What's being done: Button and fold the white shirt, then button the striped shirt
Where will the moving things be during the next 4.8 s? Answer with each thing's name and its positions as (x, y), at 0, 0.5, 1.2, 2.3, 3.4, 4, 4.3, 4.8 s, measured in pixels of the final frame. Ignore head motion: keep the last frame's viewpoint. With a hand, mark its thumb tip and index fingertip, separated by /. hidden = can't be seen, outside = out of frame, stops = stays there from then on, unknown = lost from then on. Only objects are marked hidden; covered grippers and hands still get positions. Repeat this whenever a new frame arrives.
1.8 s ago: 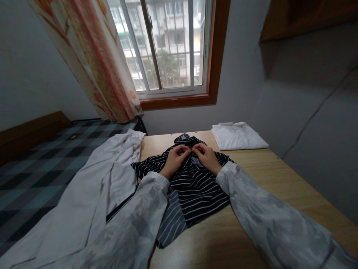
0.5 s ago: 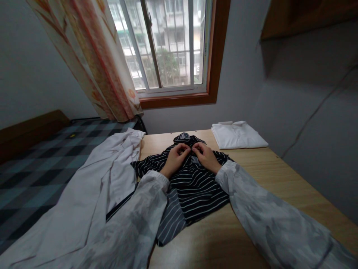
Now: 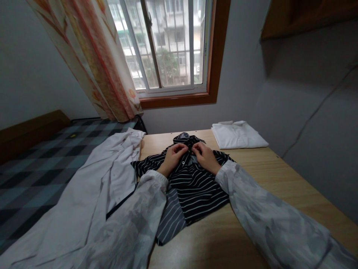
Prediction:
left hand: (189, 149)/(188, 149) (190, 149)/(189, 149) (185, 146)/(184, 147) (190, 149)/(185, 153) (192, 153)/(186, 158) stops

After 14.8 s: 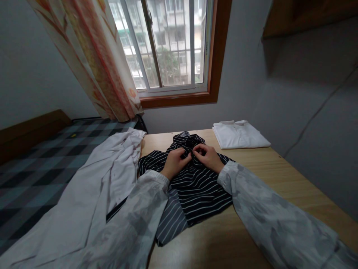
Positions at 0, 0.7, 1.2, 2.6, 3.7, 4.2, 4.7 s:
black shirt with white stripes: (190, 180) (190, 181) (190, 181) (182, 157) (191, 165) stops
left hand: (191, 154)/(183, 161) (189, 153)/(183, 159) (189, 150)/(185, 156) (172, 147)/(171, 153) (180, 149)/(175, 153) (180, 151)/(177, 157) unknown
right hand: (194, 152)/(193, 153) (192, 153)/(193, 154) (193, 152)/(192, 152) (198, 152)/(196, 146) (208, 152)/(211, 150) (203, 146)/(204, 147) (193, 153)/(194, 150)

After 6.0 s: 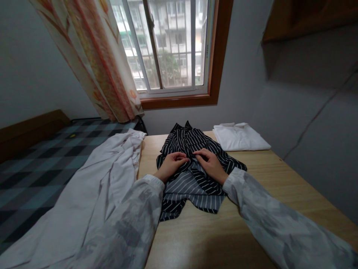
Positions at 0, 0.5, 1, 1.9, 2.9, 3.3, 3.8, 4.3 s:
right hand: (196, 156)/(192, 156) (195, 160)/(188, 158) stops

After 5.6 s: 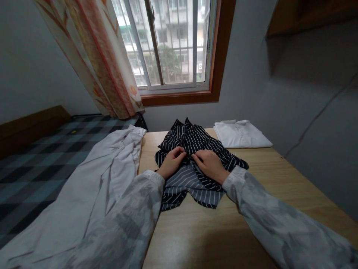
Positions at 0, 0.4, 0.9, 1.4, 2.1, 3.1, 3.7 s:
left hand: (187, 152)/(185, 155) (185, 163)/(184, 154) (184, 151)/(180, 160) (188, 150)/(185, 157) (194, 153)/(194, 159) stops
right hand: (193, 156)/(196, 161) (196, 161)/(194, 151) (198, 152)/(202, 158) (195, 152)/(197, 155) (194, 152)/(194, 154) (196, 152)/(192, 152) (195, 155)/(195, 154)

